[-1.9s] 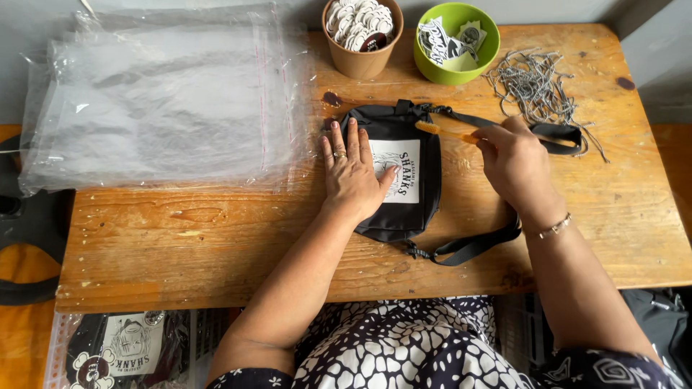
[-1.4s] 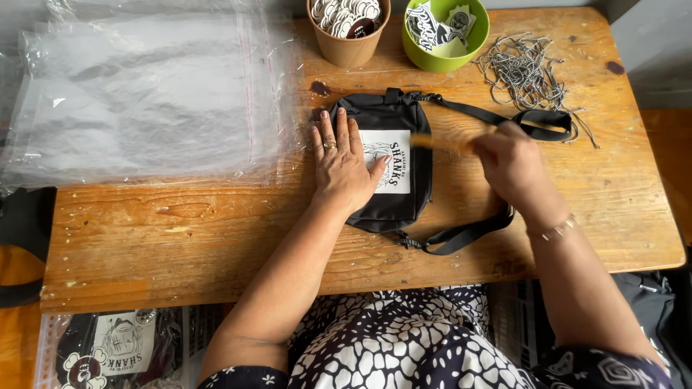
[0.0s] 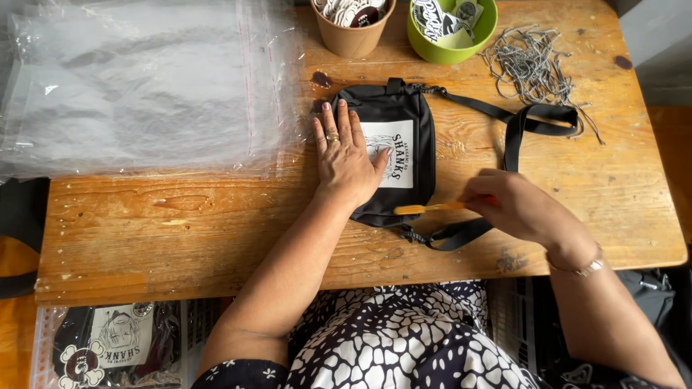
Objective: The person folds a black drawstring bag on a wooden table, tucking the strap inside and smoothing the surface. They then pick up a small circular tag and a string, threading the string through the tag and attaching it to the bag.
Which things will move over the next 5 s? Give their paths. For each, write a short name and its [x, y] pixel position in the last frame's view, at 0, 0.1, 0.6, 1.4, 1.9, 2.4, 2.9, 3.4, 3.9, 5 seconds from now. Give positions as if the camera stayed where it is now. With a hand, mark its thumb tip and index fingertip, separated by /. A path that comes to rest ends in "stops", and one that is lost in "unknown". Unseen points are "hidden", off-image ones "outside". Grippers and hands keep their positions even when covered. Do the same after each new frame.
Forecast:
black bag with white printed patch and strap: [382, 156] [382, 154] [381, 155] [379, 157] [374, 160] [373, 164] [371, 164] [368, 163] stops
orange toothbrush: [446, 206] [424, 207] [512, 154] [511, 122] [446, 77] [439, 85] stops
left hand: [389, 149]/[351, 111] [388, 149]/[350, 111] [389, 149]/[351, 110] [387, 151]/[346, 113] [447, 179]/[409, 167] [421, 180]/[409, 180] [417, 172]/[403, 178] [398, 164]/[395, 174] [402, 162]/[395, 169] [408, 163]/[399, 167]
right hand: [464, 204]/[460, 205] [439, 206]/[436, 206] [544, 154]/[544, 155] [549, 126]/[535, 123] [471, 82]/[457, 73] [455, 95]/[451, 88] [469, 112]/[478, 108] [448, 133]/[448, 132] [423, 150]/[414, 137] [412, 168]/[418, 170]

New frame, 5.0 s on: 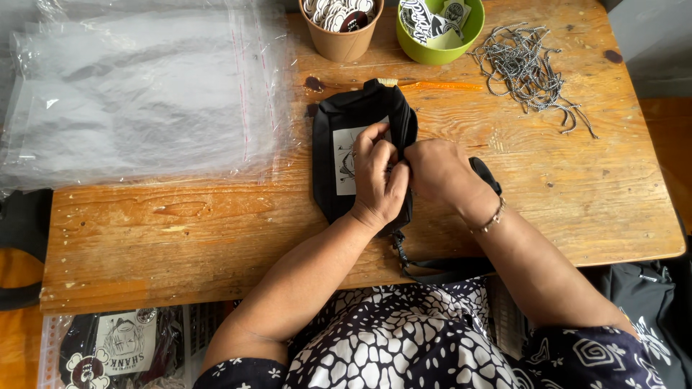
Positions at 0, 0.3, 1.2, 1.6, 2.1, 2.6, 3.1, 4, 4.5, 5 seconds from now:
left hand: [400, 163]/[391, 167] [399, 160]/[392, 164] [410, 162]/[404, 156] [404, 161]/[397, 158] [401, 160]/[396, 159] [401, 160]/[395, 159] [400, 156]/[393, 157] [409, 160]/[398, 160] [403, 164]/[412, 128] [415, 170]/[410, 127]
right hand: [406, 168]/[412, 170] [407, 161]/[408, 163] [461, 198]/[457, 162] [424, 184]/[418, 162] [419, 201]/[410, 184] [418, 199]/[417, 189] [417, 194]/[421, 200] [469, 153]/[471, 155] [433, 127]/[437, 116] [482, 181]/[496, 129]

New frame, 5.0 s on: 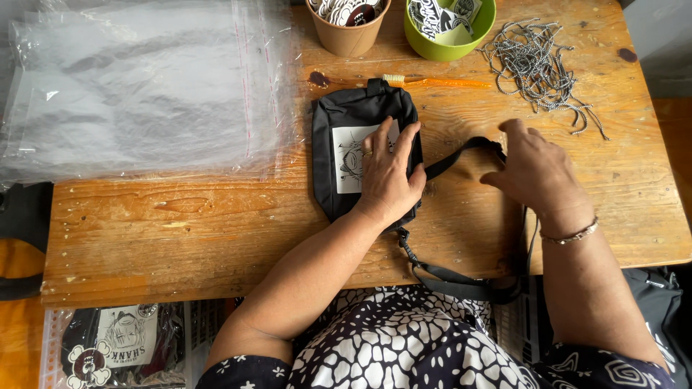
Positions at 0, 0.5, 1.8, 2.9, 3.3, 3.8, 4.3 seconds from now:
left hand: [420, 169]/[416, 125] [410, 165]/[399, 163] [403, 152]/[393, 155] [408, 147]/[393, 108] [405, 146]/[386, 106] stops
right hand: [489, 182]/[503, 129] [439, 138]/[443, 136] [403, 140]/[405, 149] [415, 141]/[399, 136] [406, 135]/[402, 135] [401, 149]/[393, 136] [408, 129]/[401, 126]

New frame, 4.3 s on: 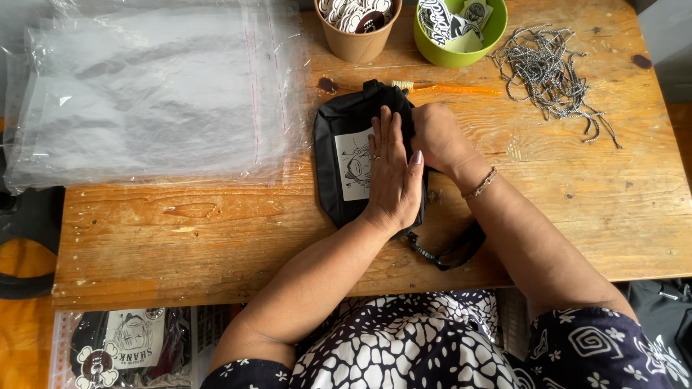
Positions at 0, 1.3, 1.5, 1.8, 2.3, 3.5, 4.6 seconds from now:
left hand: [417, 155]/[396, 114] [431, 160]/[401, 119] [420, 155]/[393, 114] [439, 160]/[399, 124] [410, 160]/[401, 165] [409, 156]/[404, 161] [414, 156]/[403, 121]
right hand: [418, 135]/[410, 132] [428, 113]/[423, 131] [465, 162]/[479, 145] [474, 164]/[479, 154] [478, 122]/[476, 108] [400, 109]/[402, 101] [412, 124]/[405, 116]

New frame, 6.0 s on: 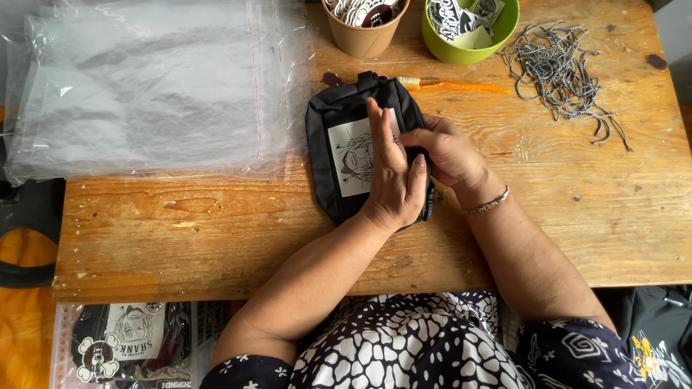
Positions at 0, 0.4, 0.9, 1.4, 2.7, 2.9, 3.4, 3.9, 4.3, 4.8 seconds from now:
black bag with white printed patch and strap: [368, 153] [367, 153] [365, 154] [360, 155] [389, 169] [390, 170] [387, 170] [386, 176] [386, 174] [379, 173]
left hand: [420, 158]/[384, 109] [417, 158]/[384, 107] [414, 153]/[389, 106] [418, 150]/[394, 110] [425, 140]/[398, 100] [426, 139]/[398, 98] [432, 143]/[408, 94] [433, 148]/[408, 105] [427, 144]/[406, 105] [401, 142]/[379, 104]
right hand: [398, 136]/[394, 128] [392, 143]/[401, 143] [413, 150]/[408, 139] [400, 164]/[395, 146] [419, 151]/[416, 131] [411, 148]/[408, 121] [413, 147]/[401, 135] [404, 151]/[394, 137] [417, 166]/[411, 138] [426, 146]/[438, 123]

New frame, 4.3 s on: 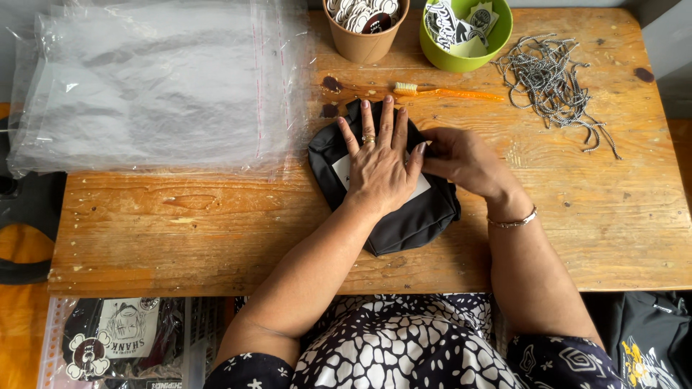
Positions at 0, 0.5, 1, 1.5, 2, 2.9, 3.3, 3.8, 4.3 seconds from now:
black bag with white printed patch and strap: [383, 176] [376, 175] [407, 177] stops
left hand: [423, 147]/[404, 109] [398, 145]/[378, 108] [396, 145]/[371, 130] [392, 146]/[370, 128] [382, 127]/[360, 131] [367, 134]/[352, 131] [365, 140]/[357, 132] [358, 138]/[354, 122] [417, 153]/[375, 121]
right hand: [413, 169]/[408, 141] [423, 150]/[434, 128] [444, 141]/[448, 129] [428, 129]/[441, 123] [428, 119]/[438, 126] [417, 118]/[434, 128] [405, 126]/[425, 100] [377, 168]/[383, 125] [383, 168]/[385, 123]

